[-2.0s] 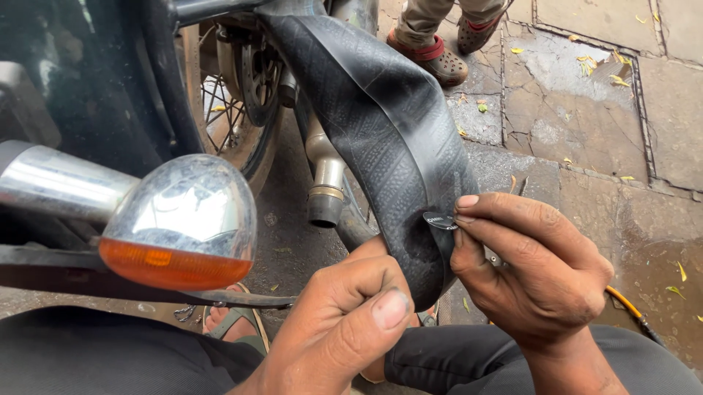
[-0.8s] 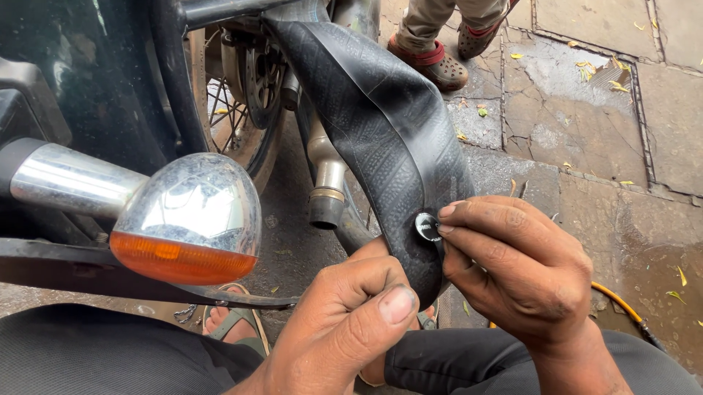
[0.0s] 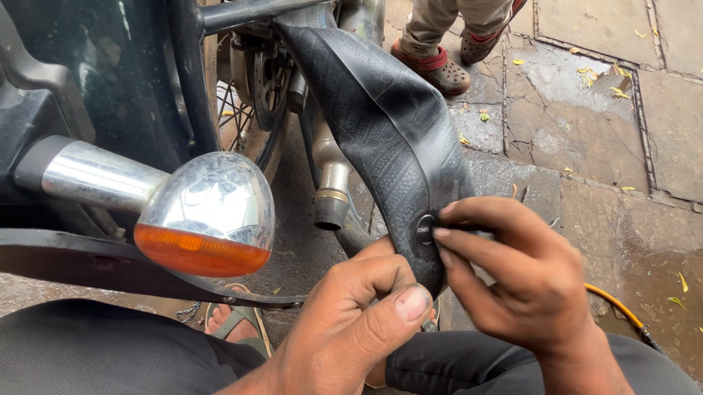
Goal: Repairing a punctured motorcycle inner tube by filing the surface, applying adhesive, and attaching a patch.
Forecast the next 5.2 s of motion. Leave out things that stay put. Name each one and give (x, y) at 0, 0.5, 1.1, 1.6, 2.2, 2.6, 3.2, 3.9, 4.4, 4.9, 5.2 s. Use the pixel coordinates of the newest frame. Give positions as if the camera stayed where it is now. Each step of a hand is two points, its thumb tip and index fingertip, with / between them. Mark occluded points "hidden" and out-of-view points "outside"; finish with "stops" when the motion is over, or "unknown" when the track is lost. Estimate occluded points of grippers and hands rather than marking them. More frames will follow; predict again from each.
black rubber inner tube: (390, 145) (407, 158) (362, 209) (280, 181) (349, 181) (366, 187) (319, 143) (348, 178) (359, 182) (363, 142) (366, 142)
small round black patch: (426, 229) (448, 242) hidden hidden hidden (478, 161) (478, 161) (478, 161) hidden hidden hidden
left hand: (417, 297)/(408, 331) (432, 255)/(385, 223) (334, 123)/(314, 114) (436, 293)/(373, 251) (348, 150)/(343, 149) (360, 160)/(347, 154) (346, 144)/(336, 145) (327, 130)/(332, 138) (348, 145)/(326, 128) (350, 143)/(318, 115) (347, 149)/(322, 122)
right hand: (443, 246)/(440, 228) (421, 235)/(418, 203) (408, 314)/(394, 264) (377, 251)/(375, 232) (372, 170)/(374, 180) (375, 169)/(379, 171) (353, 187)/(361, 156) (369, 159)/(366, 171) (374, 160)/(365, 173) (387, 147)/(390, 134) (380, 182)/(383, 159)

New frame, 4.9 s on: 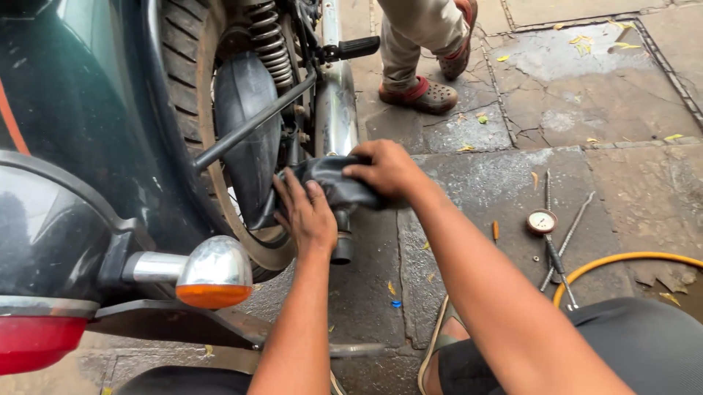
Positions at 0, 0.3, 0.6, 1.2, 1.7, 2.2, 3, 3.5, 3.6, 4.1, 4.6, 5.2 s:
black rubber inner tube: (330, 179) (332, 178) (317, 173) (320, 188) (316, 193) (311, 197) (323, 181) (327, 182) (326, 192) (319, 190) (317, 192) (312, 192)
small round black patch: hidden hidden (319, 194) hidden hidden hidden (314, 208) (327, 204) stops
steel tire lever: (547, 206) (547, 206) (547, 206) (547, 206) (547, 206) (552, 198) (580, 202) (547, 201) (554, 177) (382, 280) (356, 278) (353, 275)
dial tire pressure gauge: (542, 225) (542, 225) (542, 225) (542, 225) (526, 201) (524, 224) stops
left hand: (316, 185)/(288, 169) (323, 188)/(299, 170) (309, 191)/(296, 179) (298, 227)/(283, 220) (281, 223)/(274, 217) (289, 232)/(276, 221) (328, 211)/(307, 200) (335, 203)/(299, 188) (343, 204)/(285, 194) (354, 209)/(292, 196) (352, 211)/(286, 194) (349, 210)/(282, 197)
right hand: (349, 177)/(353, 162) (346, 212)/(340, 193) (326, 223)/(323, 193) (511, 158)/(516, 145) (542, 267)/(548, 264) (544, 254)/(551, 263) (578, 214)/(571, 222) (538, 186)/(525, 187) (551, 173)/(528, 182) (392, 282)/(391, 260) (377, 282)/(364, 256) (380, 275)/(365, 253)

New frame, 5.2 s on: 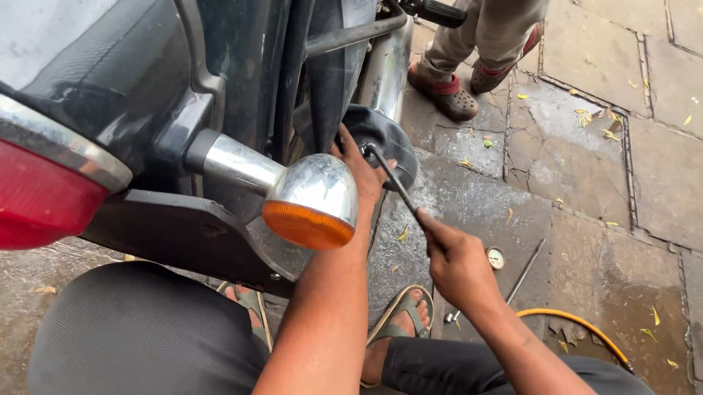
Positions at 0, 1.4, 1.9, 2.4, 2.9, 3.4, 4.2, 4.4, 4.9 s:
right hand: (434, 233)/(427, 205) (432, 227)/(426, 206) (435, 232)/(428, 210) (436, 238)/(428, 209) (424, 248)/(420, 216) (428, 239)/(424, 214) (428, 228)/(424, 206) (432, 228)/(428, 206) (424, 229)/(420, 209)

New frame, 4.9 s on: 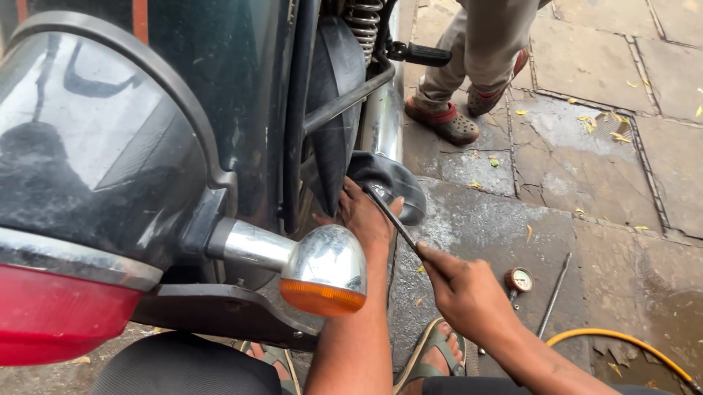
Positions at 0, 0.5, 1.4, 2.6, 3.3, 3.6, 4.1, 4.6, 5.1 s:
black rubber inner tube: (371, 169) (363, 165) (366, 159) (372, 153) (361, 153) (364, 154) (358, 153) stops
steel tire lever: (417, 250) (430, 241) (428, 229) (417, 229) (423, 221) (419, 229) (423, 226) (434, 228) (430, 229)
left hand: (402, 200)/(332, 171) (398, 197)/(331, 168) (396, 193)/(330, 161) (401, 189)/(337, 156) (395, 188)/(325, 157) (394, 188)/(327, 157) (395, 186)/(325, 156) stops
right hand: (429, 264)/(422, 243) (437, 265)/(431, 245) (436, 249)/(429, 229) (424, 255)/(417, 232) (425, 243)/(418, 223) (429, 247)/(422, 224) (431, 246)/(425, 226) (434, 250)/(430, 235) (437, 248)/(429, 230)

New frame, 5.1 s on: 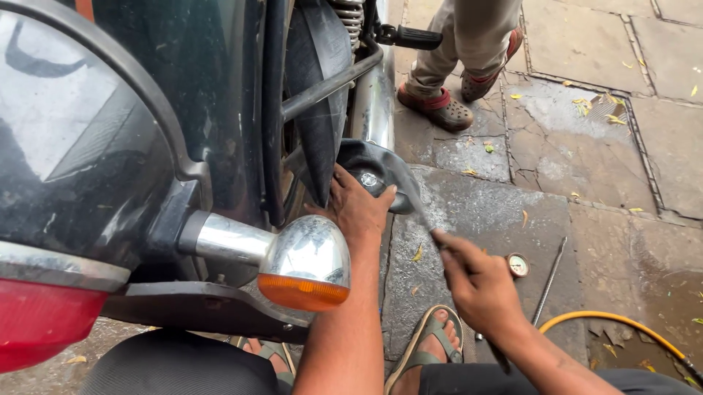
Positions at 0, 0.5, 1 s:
steel tire lever: (436, 236) (423, 246) (428, 243)

